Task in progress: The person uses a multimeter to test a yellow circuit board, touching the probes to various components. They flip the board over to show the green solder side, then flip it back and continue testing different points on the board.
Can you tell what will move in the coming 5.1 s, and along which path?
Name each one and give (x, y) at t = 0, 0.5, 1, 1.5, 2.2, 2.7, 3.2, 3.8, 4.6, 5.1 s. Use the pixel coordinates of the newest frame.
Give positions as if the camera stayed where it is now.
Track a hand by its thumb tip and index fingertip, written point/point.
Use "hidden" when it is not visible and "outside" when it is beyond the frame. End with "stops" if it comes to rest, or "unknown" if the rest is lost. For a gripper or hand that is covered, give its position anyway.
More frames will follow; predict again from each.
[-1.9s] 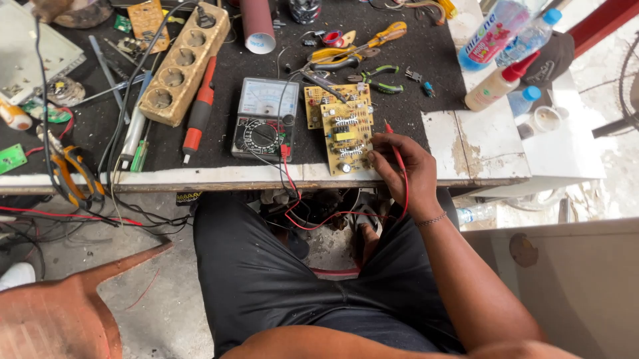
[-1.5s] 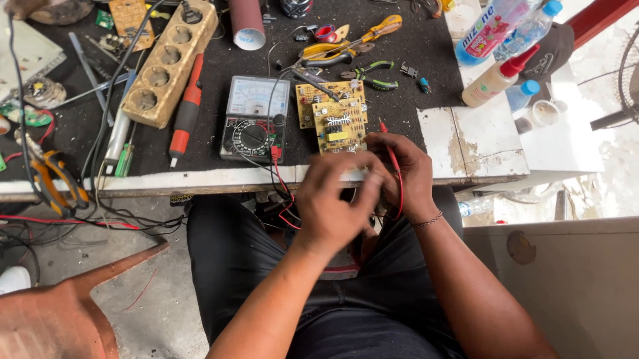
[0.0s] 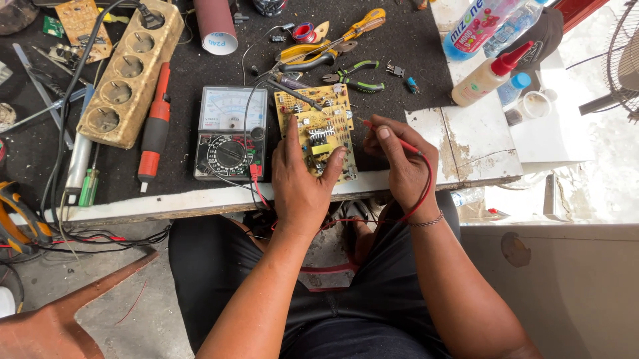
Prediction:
right hand: (379, 129)/(375, 116) (370, 126)/(369, 110) (369, 132)/(365, 121) stops

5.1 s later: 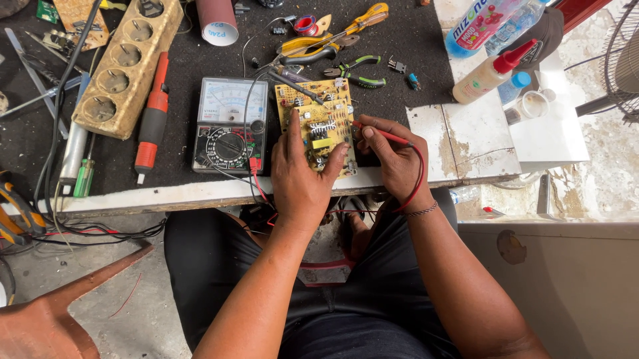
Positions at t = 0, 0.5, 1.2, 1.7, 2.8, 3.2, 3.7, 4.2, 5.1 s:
left hand: (347, 143)/(291, 107) (347, 143)/(290, 107) (346, 144)/(289, 108) (345, 145)/(288, 108) (342, 143)/(284, 106) (340, 154)/(282, 104) (334, 157)/(277, 103) stops
right hand: (364, 129)/(362, 117) (364, 129)/(361, 118) (363, 129)/(361, 118) (363, 129)/(360, 118) (362, 134)/(368, 111) (341, 145)/(355, 114) (344, 144)/(356, 115) stops

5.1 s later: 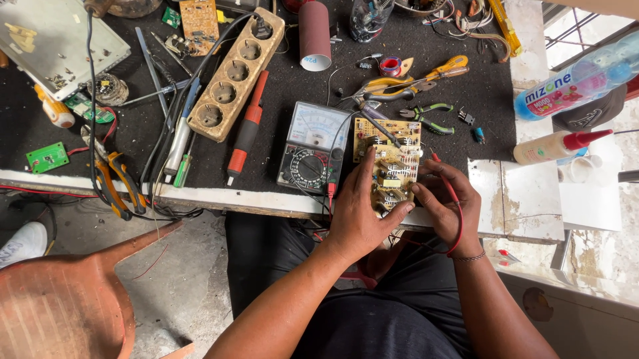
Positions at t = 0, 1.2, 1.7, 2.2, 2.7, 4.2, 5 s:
red multimeter probe: (446, 181) (445, 181) (449, 178) (454, 178) (460, 177) (456, 173) (459, 172)
right hand: (414, 188)/(429, 165) (413, 187)/(428, 164) (426, 179)/(435, 158) (446, 171)/(439, 155) (442, 170)/(441, 156) stops

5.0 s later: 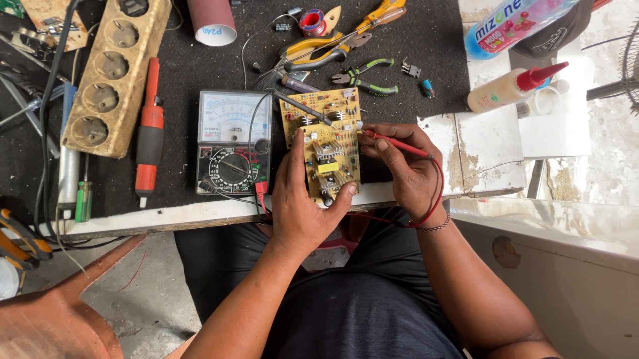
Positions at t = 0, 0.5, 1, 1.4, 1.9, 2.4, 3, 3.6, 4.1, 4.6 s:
red multimeter probe: (397, 144) (392, 145) (392, 146) (391, 146) (391, 146) (390, 146) (386, 163) stops
right hand: (376, 141)/(375, 130) (370, 144)/(369, 132) (372, 144)/(371, 132) (370, 144)/(369, 132) (371, 143)/(370, 131) (370, 144)/(369, 133) (358, 166)/(363, 145) stops

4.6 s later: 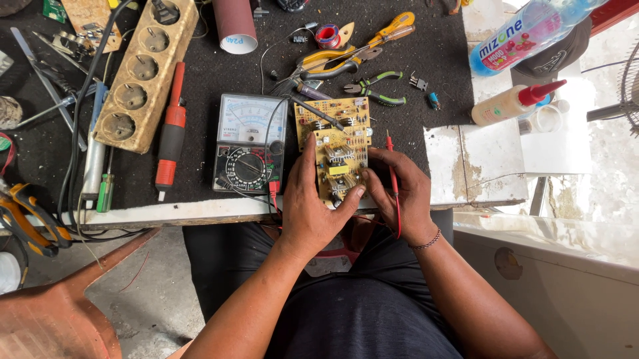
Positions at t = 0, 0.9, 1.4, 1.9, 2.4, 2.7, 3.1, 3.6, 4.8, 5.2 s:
red multimeter probe: (392, 170) (423, 124) (412, 171) (386, 181) stops
right hand: (367, 171)/(372, 153) (392, 128)/(400, 101) (398, 163)/(393, 145) (370, 178)/(377, 170) (368, 179)/(372, 173) stops

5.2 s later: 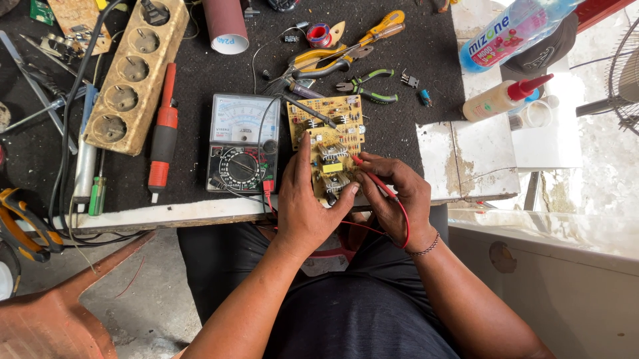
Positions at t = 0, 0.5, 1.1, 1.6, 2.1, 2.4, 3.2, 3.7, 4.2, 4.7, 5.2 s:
red multimeter probe: (374, 177) (375, 178) (380, 179) (378, 178) (377, 177) (377, 177) (400, 159) (477, 122) (399, 141) (393, 142) (392, 142)
right hand: (360, 176)/(364, 169) (358, 175)/(362, 169) (364, 174)/(368, 169) (361, 174)/(366, 169) (360, 174)/(365, 169) (361, 174)/(365, 168) (388, 159)/(385, 146) (449, 122)/(461, 97) (377, 140)/(377, 136) (370, 141)/(370, 138) (368, 141)/(369, 140)

